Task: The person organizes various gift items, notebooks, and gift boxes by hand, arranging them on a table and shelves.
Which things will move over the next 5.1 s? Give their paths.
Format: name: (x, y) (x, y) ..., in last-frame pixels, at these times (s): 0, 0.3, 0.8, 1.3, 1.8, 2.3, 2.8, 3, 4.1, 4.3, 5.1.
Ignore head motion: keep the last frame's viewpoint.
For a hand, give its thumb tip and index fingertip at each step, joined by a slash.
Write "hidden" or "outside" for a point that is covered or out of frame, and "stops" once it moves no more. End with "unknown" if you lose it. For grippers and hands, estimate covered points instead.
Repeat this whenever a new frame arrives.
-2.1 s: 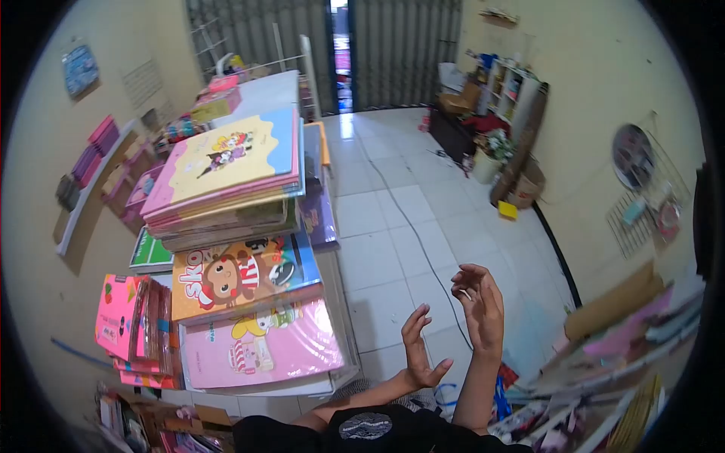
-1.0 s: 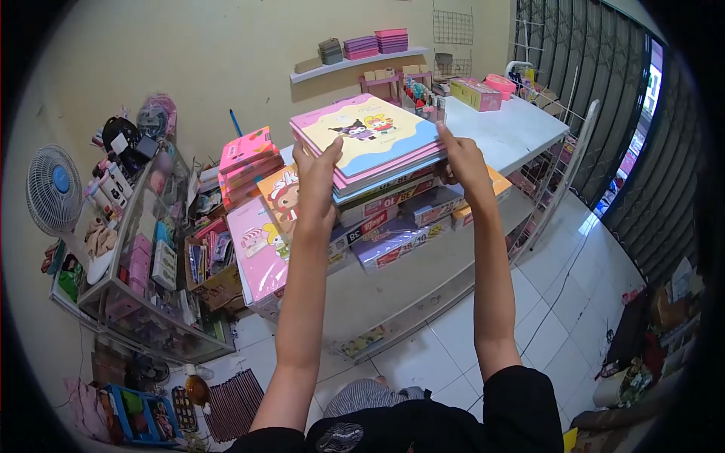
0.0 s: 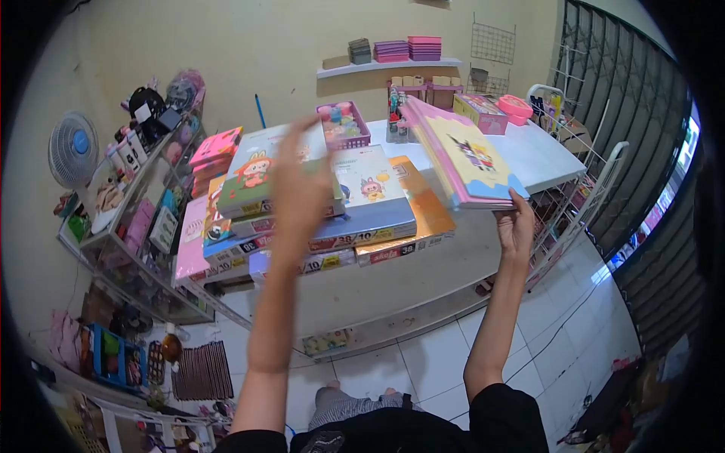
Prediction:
yellow and pink cartoon notebook stack: (467, 155) (482, 177) (464, 176) stops
green and white Labubu notebook pack: (266, 168) (276, 166) (278, 166) (267, 159) (223, 352) (319, 350) (284, 273) (280, 270) hidden hidden hidden
green and white Labubu notebook pack: (272, 220) (272, 220) (272, 220) (272, 220) (272, 220) (272, 220) (272, 220) (272, 220) (272, 220) (277, 179) (250, 360)
left hand: (338, 149)/(315, 116) (236, 159)/(237, 164) (237, 164)/(249, 168) (220, 154)/(242, 155) (201, 407)/(183, 380) (289, 371)/(278, 360) (305, 331)/(294, 316) (286, 306)/(278, 290) (216, 229)/(212, 214) (252, 190)/(236, 183) (221, 419)/(193, 414)
right hand: (513, 189)/(508, 183) (513, 201)/(514, 194) (395, 169)/(411, 147) (290, 145)/(312, 145) (302, 424)/(283, 362) (333, 360)/(338, 346) (290, 278)/(298, 269) (287, 274)/(292, 270) (332, 195)/(350, 171) (315, 180)/(340, 166) (299, 406)/(291, 336)

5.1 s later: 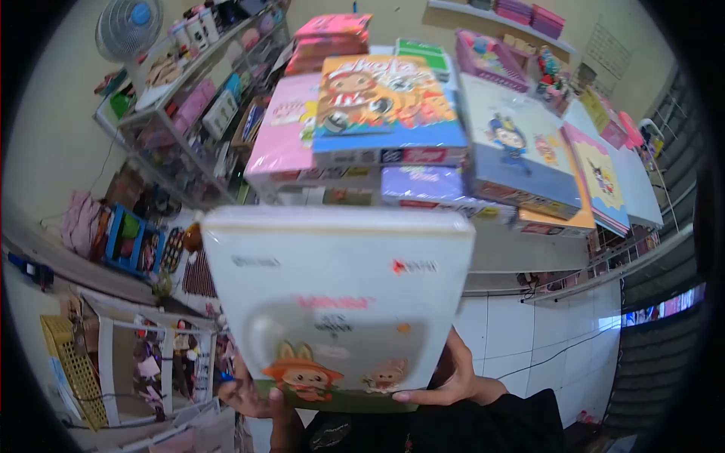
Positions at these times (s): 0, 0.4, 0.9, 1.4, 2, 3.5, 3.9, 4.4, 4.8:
green and white Labubu notebook pack: (336, 311) (367, 292) (374, 218) (356, 179) (358, 180) hidden hidden (355, 179) (355, 179)
orange and blue Skola soccer notebook pack: (385, 108) (385, 108) (385, 108) (385, 108) (385, 108) (348, 143) (311, 261) (384, 258) (367, 188)
left hand: (274, 386)/(228, 367) (331, 327)/(309, 305) (345, 226)/(345, 226) (348, 195)/(340, 204) (357, 203)/(343, 204) (263, 159)/(264, 112) (233, 312)/(214, 259) (270, 251)/(277, 249) (324, 195)/(320, 188)
right hand: (403, 391)/(426, 302) (395, 325)/(403, 290) (381, 218)/(387, 204) (368, 187)/(371, 175) (373, 185)/(384, 174) (322, 218)/(397, 159) (320, 356)/(349, 313) (390, 295)/(399, 276) (392, 216)/(392, 211)

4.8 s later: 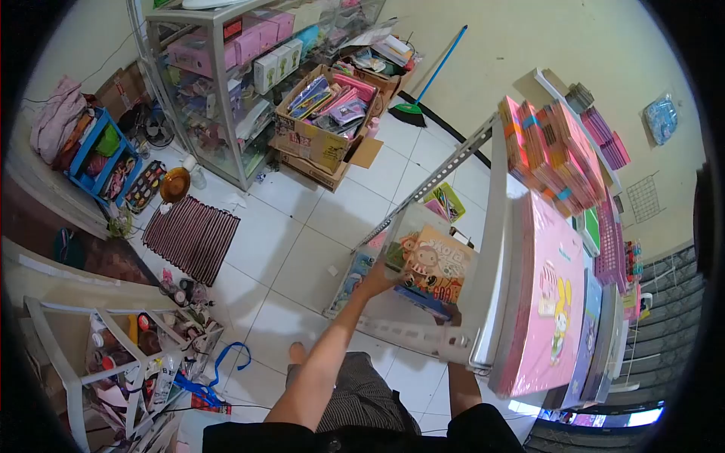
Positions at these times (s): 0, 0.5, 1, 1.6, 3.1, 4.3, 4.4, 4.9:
orange and blue Skola soccer notebook pack: (436, 270) (426, 243) (424, 240) hidden hidden (421, 237) stops
pink My Melody notebook pack: (549, 300) (549, 300) (549, 300) (540, 304) (551, 344) (431, 410) (437, 347) (439, 245)
left hand: (407, 275)/(394, 253) (406, 277)/(399, 237) (400, 268)/(395, 233) (374, 301)/(381, 259) (500, 394)/(506, 346) (404, 241)/(403, 253) (411, 256)/(409, 267) (418, 245)/(417, 235)
right hand: (449, 312)/(448, 303) (439, 268)/(436, 261) (438, 262)/(438, 257) (493, 384)/(480, 364) (529, 398)/(516, 376) (429, 433)/(426, 430) (435, 404)/(443, 397) (437, 287)/(437, 278)

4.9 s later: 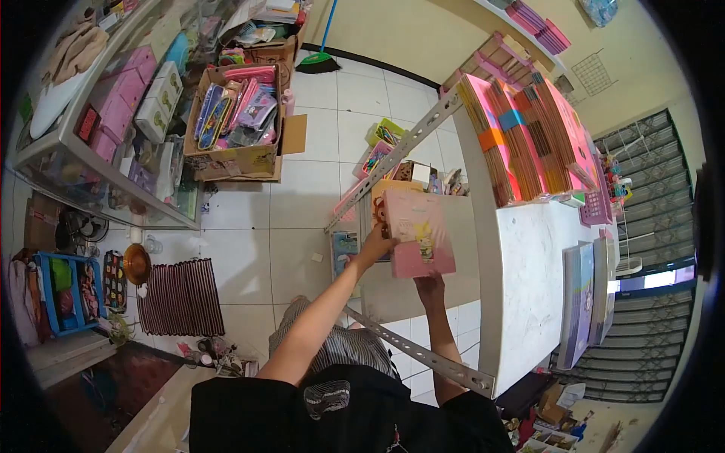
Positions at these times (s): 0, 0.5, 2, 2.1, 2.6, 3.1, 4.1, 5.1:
pink My Melody notebook pack: (419, 232) (407, 218) hidden hidden hidden (400, 241) (400, 241) hidden
white and blue cartoon notebook pack: (605, 289) (605, 289) (602, 306) (601, 314) (555, 395) (477, 361) (414, 220) (405, 220)
left hand: (398, 240)/(391, 225) (380, 222)/(375, 209) (612, 269)/(598, 248) (613, 278)/(597, 260) (603, 386)/(601, 363) (370, 262)/(368, 257) (397, 227)/(384, 203) (390, 215)/(376, 201)
right hand: (432, 272)/(427, 258) (417, 253)/(404, 259) (602, 335)/(595, 325) (597, 342)/(596, 329) (532, 442)/(536, 426) (476, 380)/(481, 368) (415, 258)/(422, 248) (410, 256)/(409, 265)

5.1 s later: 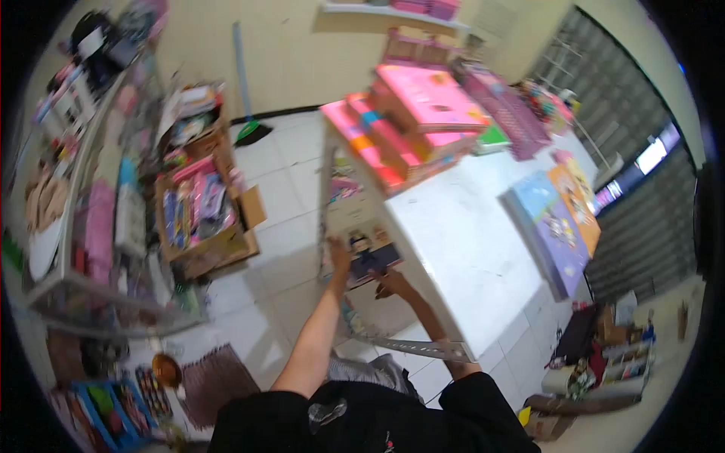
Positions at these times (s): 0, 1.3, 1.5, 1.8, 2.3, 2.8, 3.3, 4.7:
purple and blue Kuromi notebook pack: (549, 230) (568, 318) (548, 364) (495, 341) (380, 241) (362, 231) hidden (368, 241)
orange Skola notebook pack: (575, 206) (575, 206) (575, 206) (575, 206) (575, 206) (575, 206) (575, 206) (482, 329)
left hand: (349, 241)/(334, 235) (611, 254)/(585, 242) (324, 340)/(375, 360) (293, 262)/(305, 247) (338, 238)/(331, 230) (347, 234)/(326, 223) (297, 242)/(278, 228) (347, 252)/(342, 248)
right hand: (375, 268)/(382, 277) (560, 376)/(572, 357) (559, 396)/(553, 381) (502, 362)/(502, 352) (423, 285)/(421, 276) (377, 262)/(376, 272) (568, 275)/(552, 269) (486, 332)/(480, 319)

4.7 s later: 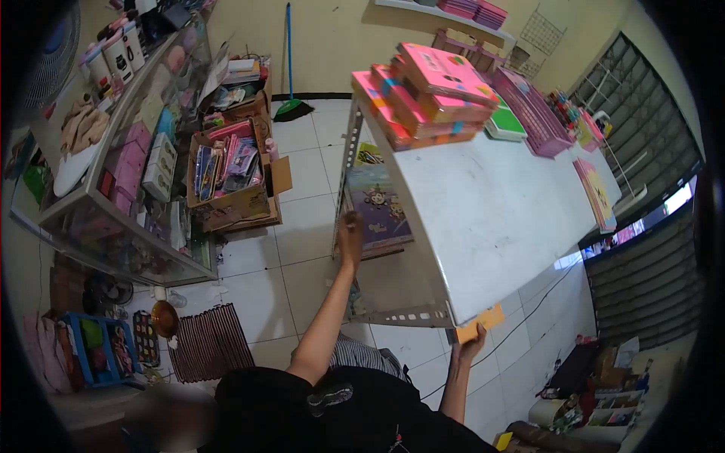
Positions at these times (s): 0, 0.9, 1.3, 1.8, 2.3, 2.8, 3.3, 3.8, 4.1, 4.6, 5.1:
yellow and pink cartoon notebook stack: (596, 194) (596, 194) (596, 194) (594, 196) (600, 275) (497, 336) (398, 206) (388, 195) (387, 195) (386, 201) (384, 203)
orange Skola notebook pack: (478, 324) (367, 206) hidden hidden hidden (371, 195) (371, 195) hidden hidden hidden hidden
left hand: (358, 216)/(355, 212) (366, 203)/(360, 194) (354, 209)/(357, 204) (397, 192)/(394, 190) (345, 211)/(344, 213) (358, 203)/(354, 211) (379, 219)/(354, 201) (392, 232)/(358, 190) (356, 197)/(349, 193) (353, 203)/(360, 211) (342, 221)/(356, 234)
right hand: (481, 325)/(478, 312) (487, 240)/(480, 241) (593, 256)/(577, 253) (605, 216)/(603, 215) (590, 308)/(593, 304) (495, 355)/(494, 347) (441, 253)/(437, 244) (412, 224)/(414, 220) (416, 229)/(419, 227) unknown

